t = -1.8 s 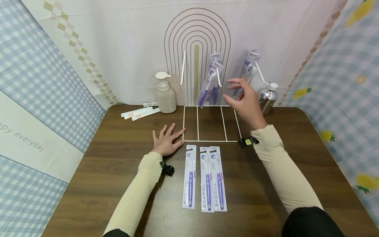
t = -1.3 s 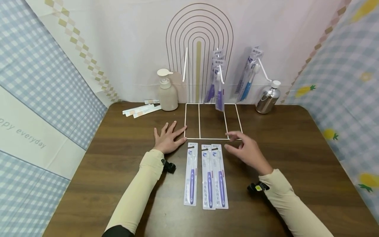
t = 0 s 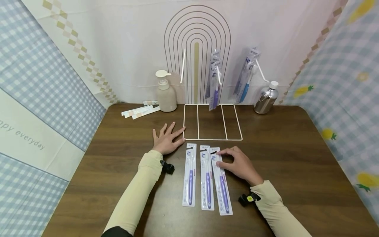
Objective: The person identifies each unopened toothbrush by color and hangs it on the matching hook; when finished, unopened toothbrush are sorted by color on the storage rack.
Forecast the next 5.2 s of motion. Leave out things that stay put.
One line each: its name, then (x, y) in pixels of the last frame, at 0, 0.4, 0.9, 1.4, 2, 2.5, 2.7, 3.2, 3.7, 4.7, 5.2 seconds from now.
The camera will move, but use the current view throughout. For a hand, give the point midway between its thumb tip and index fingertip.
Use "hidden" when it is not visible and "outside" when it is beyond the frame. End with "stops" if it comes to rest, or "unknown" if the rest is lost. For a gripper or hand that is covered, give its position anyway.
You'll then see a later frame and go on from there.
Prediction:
packaged purple toothbrush: (221, 181) (223, 165) (227, 123) (225, 109) (219, 96) (212, 93) (212, 93) (212, 93) (212, 93) (212, 93) hidden
packaged purple toothbrush: (207, 178) (207, 178) (207, 178) (207, 178) (207, 178) (207, 178) (207, 178) (207, 178) (207, 177) (214, 150) (225, 112)
right hand: (218, 158) (219, 146) (228, 109) (225, 94) (221, 83) (226, 87) (227, 102) (214, 145) (207, 156) (214, 135) (227, 99)

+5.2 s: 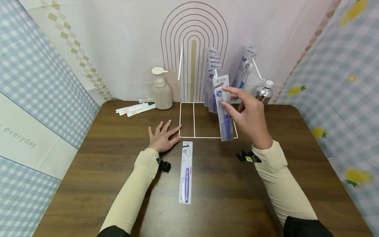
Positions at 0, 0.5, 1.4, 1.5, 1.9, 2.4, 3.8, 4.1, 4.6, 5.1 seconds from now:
packaged purple toothbrush: (224, 109) (220, 102) (212, 92) (212, 92) (212, 92) (212, 92) (212, 92) hidden hidden hidden
packaged purple toothbrush: (186, 172) (186, 172) (186, 172) (186, 172) (186, 172) (187, 171) (217, 130) (225, 115) (219, 108) (217, 106)
right hand: (224, 97) (220, 90) (219, 93) (217, 103) (198, 141) (188, 150) (216, 116) (225, 102) (221, 95) (219, 93)

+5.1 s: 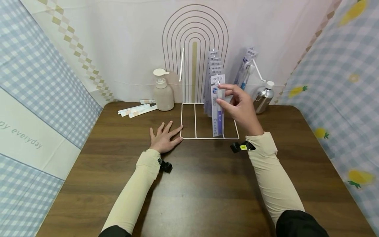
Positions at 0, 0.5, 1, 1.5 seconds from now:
packaged purple toothbrush: (218, 107) (217, 102) (212, 98) (212, 98)
right hand: (220, 94) (220, 91) (225, 109) (220, 151)

